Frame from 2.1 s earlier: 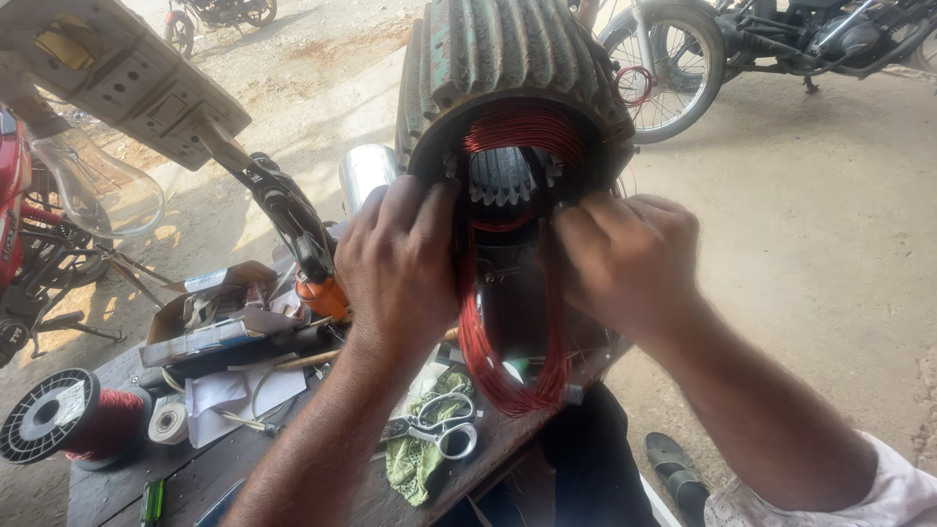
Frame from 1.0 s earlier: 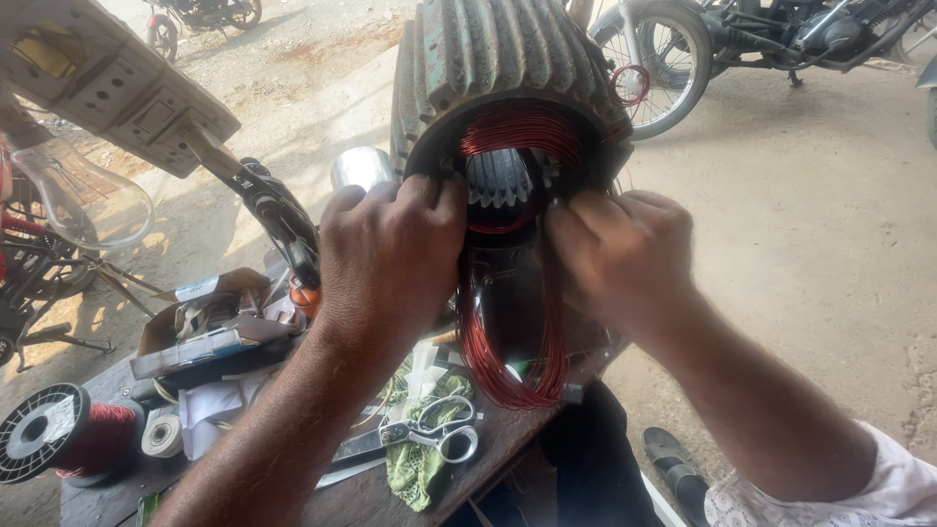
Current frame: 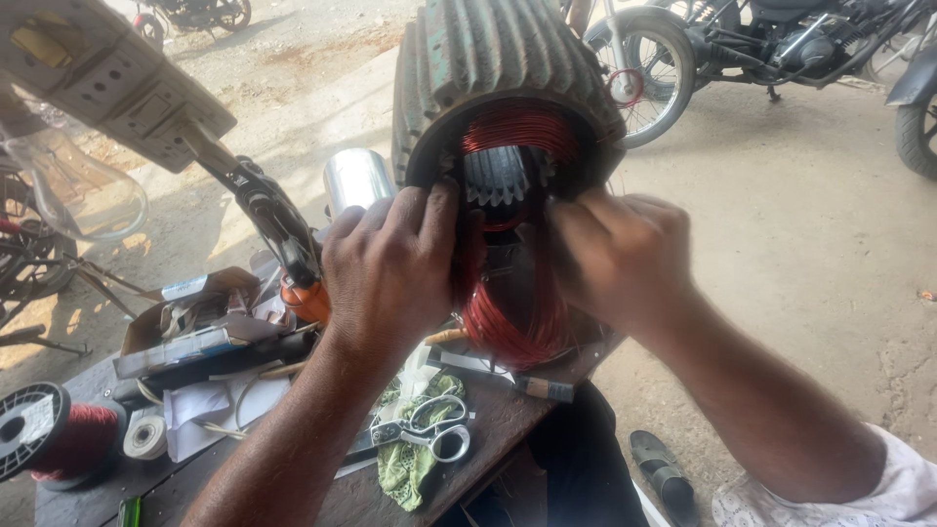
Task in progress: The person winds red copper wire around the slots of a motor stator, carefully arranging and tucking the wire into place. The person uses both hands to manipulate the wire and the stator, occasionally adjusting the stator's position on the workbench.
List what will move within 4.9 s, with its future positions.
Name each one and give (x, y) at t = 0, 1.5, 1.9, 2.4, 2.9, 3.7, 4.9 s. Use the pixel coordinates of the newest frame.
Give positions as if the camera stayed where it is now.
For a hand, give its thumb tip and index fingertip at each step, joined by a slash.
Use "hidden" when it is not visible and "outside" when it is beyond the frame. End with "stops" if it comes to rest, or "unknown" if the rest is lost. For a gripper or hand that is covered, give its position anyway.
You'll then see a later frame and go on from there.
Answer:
green finned motor stator: (508, 105) (469, 105) (459, 96) (456, 96) (470, 94) (470, 101) (496, 112)
red copper wire coil: (515, 305) (516, 271) (511, 265) (507, 271) (517, 274) (514, 299) (508, 292)
left hand: (462, 217)/(439, 194) (449, 242)/(412, 222) (434, 239)/(399, 209) (434, 244)/(403, 210) (434, 245)/(403, 211) (465, 273)/(419, 204) (469, 233)/(438, 188)
right hand: (543, 237)/(557, 208) (545, 189)/(544, 181) (556, 182)/(547, 175) (550, 171)/(539, 162) (560, 170)/(558, 176) (527, 219)/(540, 204) (521, 244)/(545, 209)

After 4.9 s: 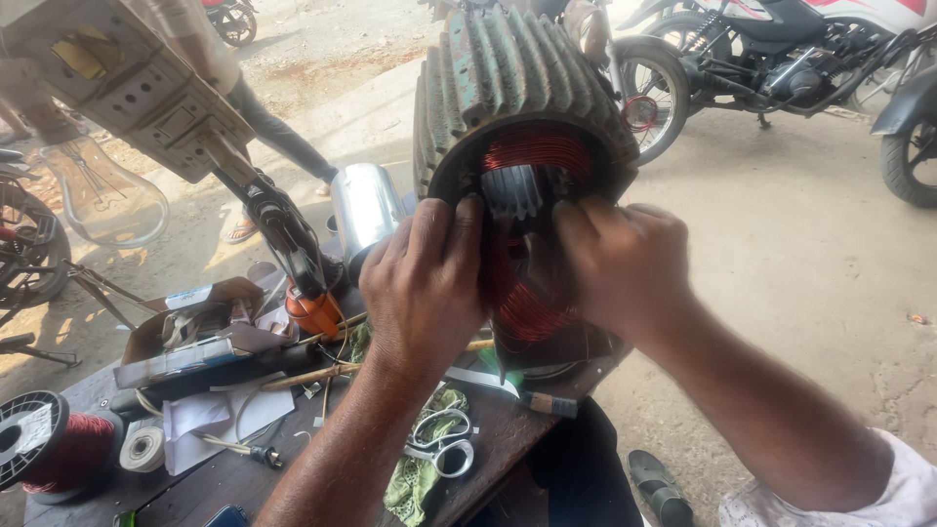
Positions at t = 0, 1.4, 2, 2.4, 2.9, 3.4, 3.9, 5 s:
green finned motor stator: (524, 123) (514, 123) (495, 105) (499, 106) (510, 108) (526, 122) (536, 128) (547, 130)
red copper wire coil: (530, 300) (517, 280) (493, 259) (500, 264) (506, 265) (524, 264) (534, 277) (551, 259)
left hand: (493, 240)/(466, 195) (480, 274)/(471, 207) (491, 266)/(467, 202) (491, 261)/(467, 194) (476, 235)/(470, 201) (476, 242)/(476, 204) (497, 251)/(501, 228) (480, 257)/(496, 230)
right hand: (540, 253)/(567, 219) (543, 271)/(550, 206) (533, 238)/(543, 202) (544, 231)/(548, 199) (542, 251)/(555, 213) (560, 271)/(558, 207) (536, 290)/(557, 285) (543, 273)/(551, 248)

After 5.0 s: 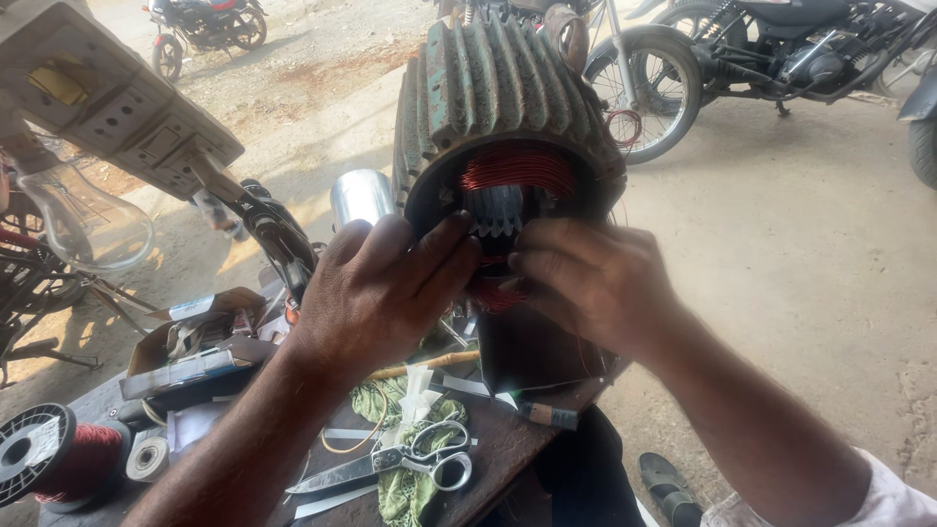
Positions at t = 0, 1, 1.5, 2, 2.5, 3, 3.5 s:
green finned motor stator: (509, 143) (490, 142) (493, 139) (474, 155) (489, 158) (518, 153) (487, 186)
red copper wire coil: (498, 285) (559, 224) stops
rusty metal swivel stand: (539, 351) (526, 332) (567, 301) (504, 287) (531, 301) (582, 293) (602, 301)
left hand: (449, 274)/(463, 247) (482, 357)/(469, 331) (551, 386)/(543, 353) (362, 284)/(354, 278) (381, 137)/(329, 103) (390, 46)/(412, 68) (317, 113)/(296, 90)
right hand: (518, 287)/(524, 262) (549, 318)/(566, 289) (636, 267)/(661, 238) (705, 164)/(708, 162) (622, 228)/(629, 84) (566, 131)/(588, 68) (544, 142)/(576, 84)

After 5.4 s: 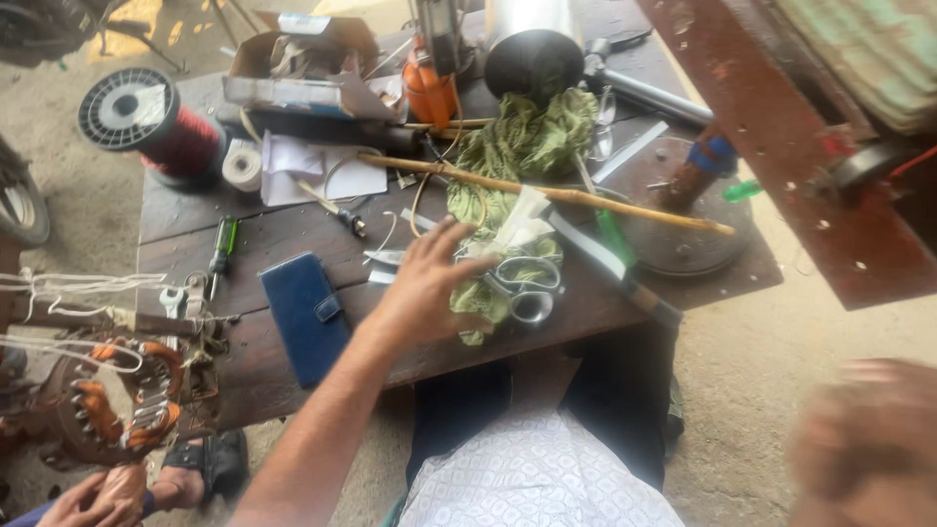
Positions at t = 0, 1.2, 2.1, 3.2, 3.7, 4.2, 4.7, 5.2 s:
green finned motor stator: (871, 59) (871, 59) (871, 59) outside outside outside stops
blue phone in flip case: (305, 315) (268, 315) (329, 175) hidden hidden (435, 190) stops
green rag: (512, 176) (524, 167) (545, 161) (581, 173) stops
silver scissors: (512, 285) (473, 240) (477, 206) (545, 233) stops
left hand: (488, 331)/(503, 259) (373, 326)/(315, 262) (397, 188)/(404, 135) outside outside outside (808, 300)/(800, 288) (765, 331)/(757, 330)

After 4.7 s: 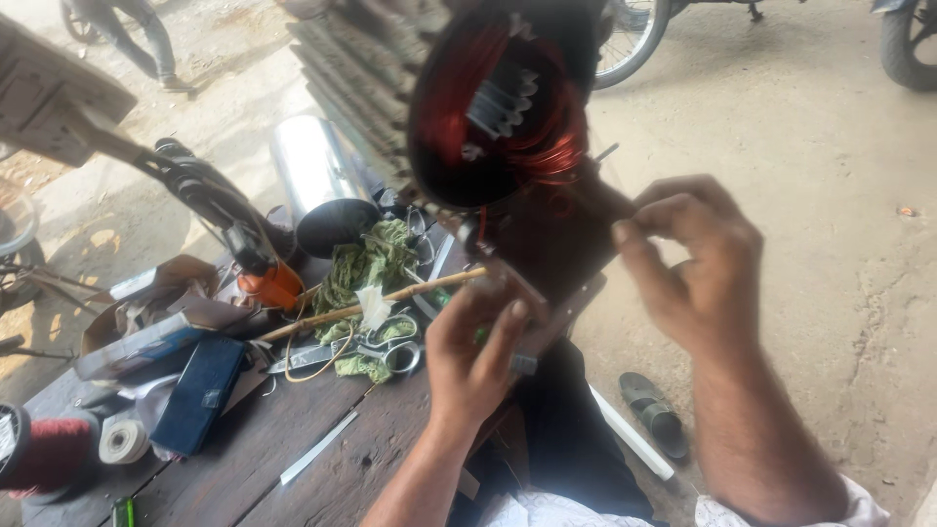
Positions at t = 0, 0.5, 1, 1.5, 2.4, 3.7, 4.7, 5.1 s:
green finned motor stator: (454, 88) (454, 88) (454, 88) (454, 88) (454, 88) (487, 73) (464, 85) (468, 84)
red copper wire coil: (549, 143) (510, 164) (513, 164) (514, 154) (517, 162) (626, 117) (581, 122) (583, 123)
left hand: (521, 311)/(519, 301) (502, 352)/(499, 354) (565, 368)/(566, 366) (517, 329)/(503, 345) (535, 311)/(518, 313) (316, 77)/(322, 52) (389, 43)/(401, 47) (383, 39)/(395, 43)
right hand: (619, 223)/(625, 230) (607, 278)/(615, 289) (670, 240)/(664, 251) (638, 212)/(643, 211) (532, 327)/(537, 325) (540, 146)/(562, 127) (535, 169)/(544, 169) (553, 174)/(563, 166)

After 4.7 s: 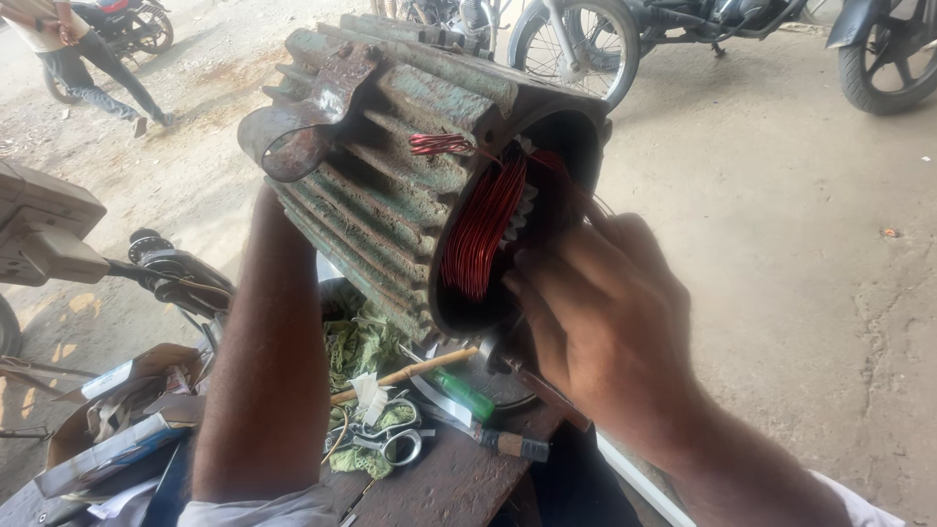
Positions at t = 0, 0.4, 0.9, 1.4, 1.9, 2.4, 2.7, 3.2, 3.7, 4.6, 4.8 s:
green finned motor stator: (436, 176) (441, 172) (444, 183) (450, 174) (446, 171) (443, 176) (441, 175) (451, 160) (443, 173) (483, 169) (488, 134)
red copper wire coil: (564, 198) (576, 195) (605, 210) (594, 199) (583, 206) (586, 207) (585, 205) (584, 192) (573, 209) (525, 232) hidden
thin wooden stick: (398, 376) (398, 376) (398, 376) (398, 376) (398, 376) (398, 376) (398, 376) (398, 376) (398, 376) (398, 376) (378, 390)
left hand: (360, 120)/(372, 121) (354, 115)/(366, 117) (349, 117)/(363, 119) (358, 118)/(374, 119) (352, 112)/(369, 113) (353, 109)/(369, 110) (350, 108)/(368, 110) (346, 113)/(367, 114) (346, 119)/(369, 118) (347, 155)/(343, 145) (341, 155)/(335, 135)
right hand: (517, 282)/(527, 285) (537, 286)/(547, 279) (545, 278)/(557, 282) (534, 286)/(539, 282) (533, 278)/(552, 281) (546, 277)/(548, 269) (545, 279)/(529, 265) (538, 287)/(522, 264) (520, 311)/(515, 286) outside (448, 423)/(431, 403)

